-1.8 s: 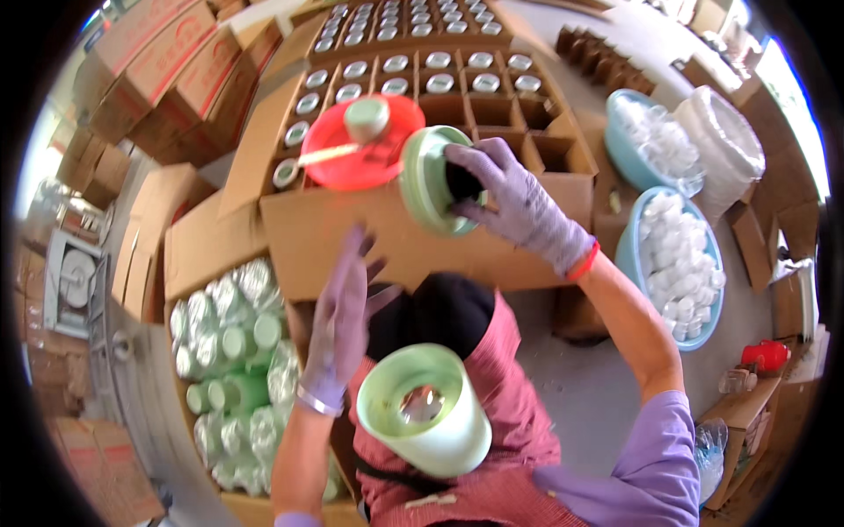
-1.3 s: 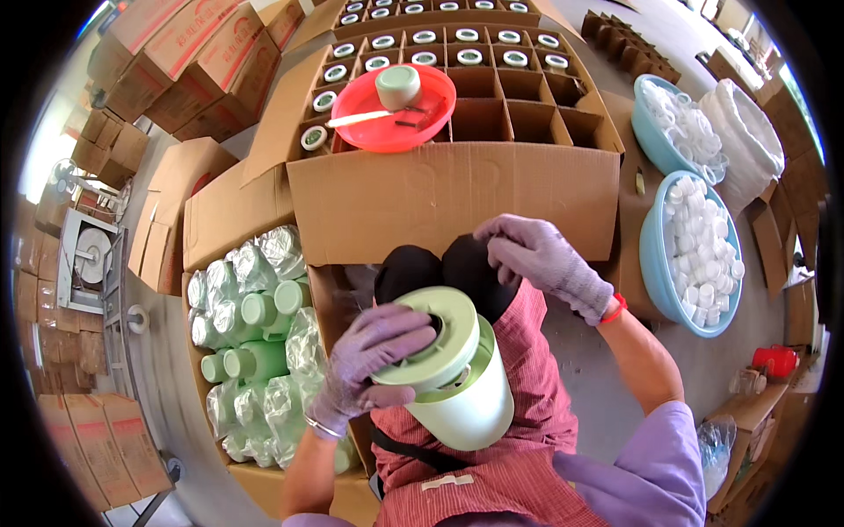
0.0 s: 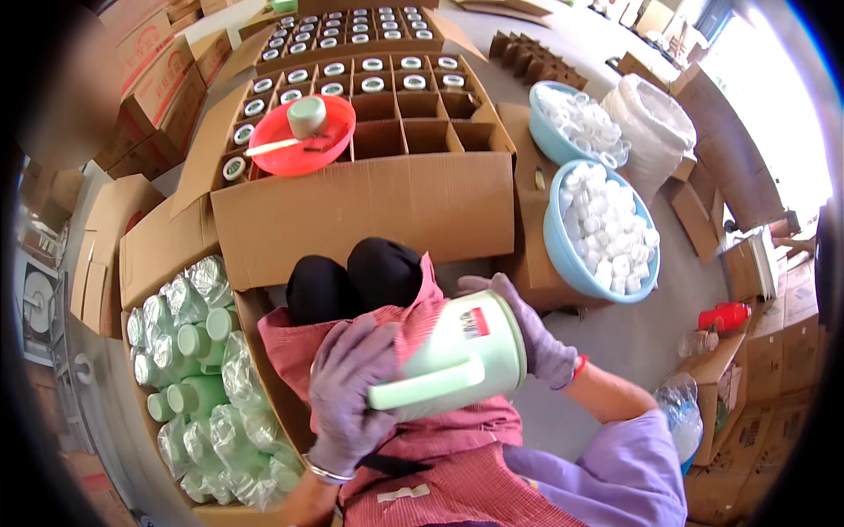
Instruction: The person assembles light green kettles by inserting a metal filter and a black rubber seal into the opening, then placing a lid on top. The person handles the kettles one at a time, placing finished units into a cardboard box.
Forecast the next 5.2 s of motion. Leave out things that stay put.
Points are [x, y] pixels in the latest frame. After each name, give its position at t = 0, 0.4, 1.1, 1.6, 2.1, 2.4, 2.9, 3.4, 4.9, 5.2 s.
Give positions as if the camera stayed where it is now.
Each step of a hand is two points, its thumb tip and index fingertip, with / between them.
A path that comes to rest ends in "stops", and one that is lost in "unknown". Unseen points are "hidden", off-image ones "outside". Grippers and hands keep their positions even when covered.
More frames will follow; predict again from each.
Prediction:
light green kettle body: [451, 358] [386, 328] [366, 306] [292, 339] [283, 328] [284, 338] [308, 333] [310, 380] [272, 280] [264, 274]
green base cap with black center: [512, 337] [466, 299] [438, 274] [296, 280] [287, 274] [302, 296] [345, 292] [304, 311] hidden hidden
red T-handled wrench: [323, 144] [323, 144] [323, 144] [329, 146] [338, 129] [325, 242] [346, 245] [320, 140] [332, 137] [332, 137]
white plastic stopper: hidden hidden hidden hidden hidden hidden hidden hidden [357, 252] [334, 238]
left hand: [392, 374]/[388, 348] [337, 308]/[336, 293] [290, 293]/[295, 287] [232, 331]/[254, 332] [248, 316]/[259, 305] [270, 302]/[285, 290] [256, 322]/[264, 317] [259, 379]/[249, 328] [281, 338]/[286, 318] [277, 333]/[278, 312]
right hand: [484, 316]/[462, 286] [462, 312]/[433, 256] [441, 280]/[402, 214] [332, 145]/[330, 142] [312, 141]/[316, 149] [331, 251]/[319, 249] [337, 274]/[357, 278] [329, 136]/[328, 134] [341, 273]/[357, 223] [303, 291]/[327, 192]

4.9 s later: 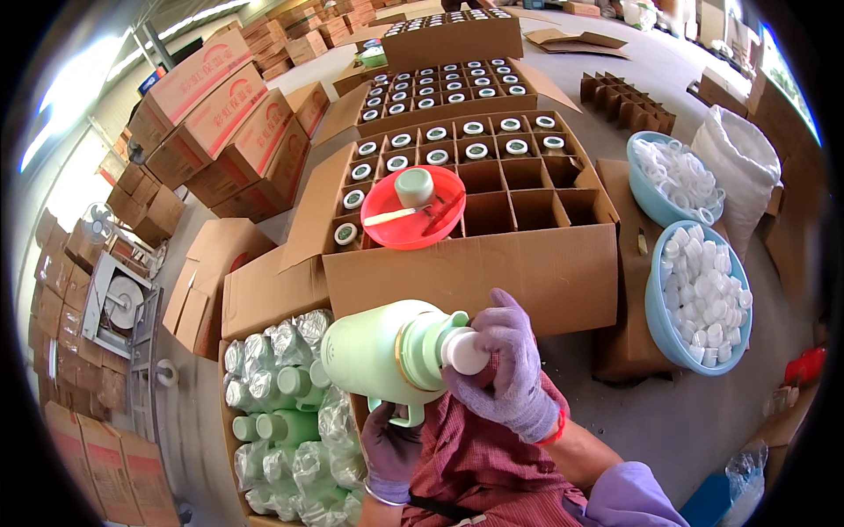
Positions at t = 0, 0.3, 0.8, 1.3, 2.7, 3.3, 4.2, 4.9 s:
light green kettle body: [382, 353] [376, 347] [357, 331] [338, 320] [459, 406] [482, 459] stops
white plastic stopper: [466, 350] [445, 333] [405, 300] [381, 288] hidden hidden hidden hidden
light green cup lid: [414, 187] [414, 187] [414, 187] [376, 181] [463, 303] [466, 399] stops
clear plastic bag: hidden hidden hidden hidden hidden [267, 389] [324, 308] [397, 294]
left hand: [386, 403]/[393, 386] [383, 399]/[385, 381] [366, 376]/[372, 362] [345, 362]/[351, 349] [406, 401]/[406, 370] [280, 393]/[262, 390] [233, 295]/[224, 282] [362, 332]/[383, 315]
right hand: [450, 364]/[467, 329] [413, 376]/[439, 291] [392, 329]/[396, 265] [385, 201]/[382, 156] [482, 270]/[452, 295] [471, 370]/[458, 349] [361, 304]/[369, 292] [452, 296]/[444, 260]

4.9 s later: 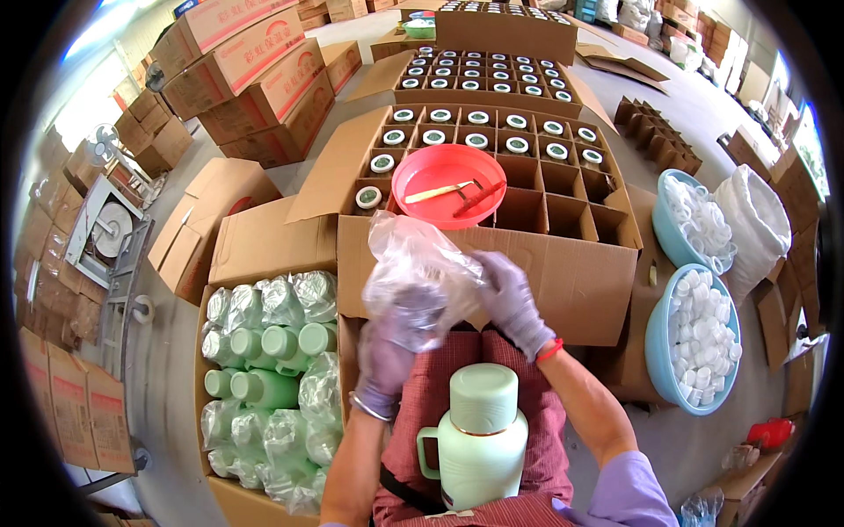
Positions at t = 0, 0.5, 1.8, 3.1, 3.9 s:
light green kettle body: [480, 461] [480, 461] [256, 404] hidden hidden
clear plastic bag: [419, 274] [482, 355] [250, 403] hidden hidden
light green kettle body: [276, 390] [276, 390] hidden [209, 360] [481, 453]
light green cup lid: [247, 386] [247, 386] hidden [161, 371] [475, 307]
left hand: [375, 308]/[401, 294] [421, 441]/[428, 425] [273, 425]/[274, 419] [185, 393]/[140, 348] [458, 432]/[466, 371]
right hand: [475, 286]/[472, 248] [532, 447]/[533, 443] [336, 397]/[324, 382] [345, 374]/[315, 331] [492, 314]/[478, 264]

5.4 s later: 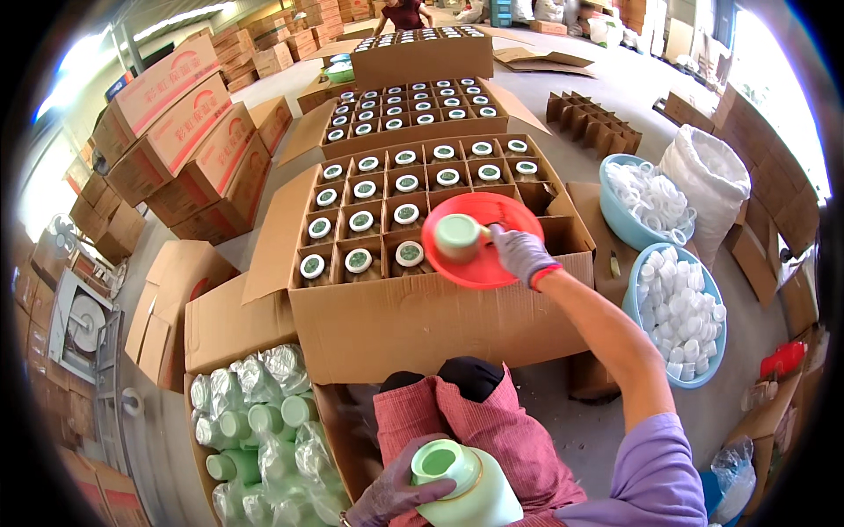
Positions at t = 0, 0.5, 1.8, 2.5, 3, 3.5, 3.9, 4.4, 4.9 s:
light green kettle body: [468, 490] [440, 493] [361, 408] [363, 413] [362, 410] [357, 407] [364, 408] [376, 404] [355, 364]
light green cup lid: [458, 237] [508, 222] stops
red plastic basin: [481, 241] [530, 232] stops
knife with pale yellow handle: [487, 233] [581, 232] [482, 454] [454, 493] [443, 472] [457, 461] [474, 479] [472, 427] [562, 259]
left hand: [454, 486]/[446, 441] [425, 506]/[405, 435] [424, 447]/[415, 432] [424, 454]/[393, 445] [416, 446]/[379, 437] [424, 447]/[416, 439] [435, 450]/[398, 433] [402, 430]/[364, 396] [286, 449]/[268, 406]
right hand: [499, 242]/[497, 233] [598, 245]/[595, 229] [498, 466]/[475, 437] [459, 491]/[431, 492] [452, 486]/[437, 468] [475, 477]/[460, 453] [464, 472]/[450, 486] [473, 421]/[464, 423] [496, 325]/[487, 273]

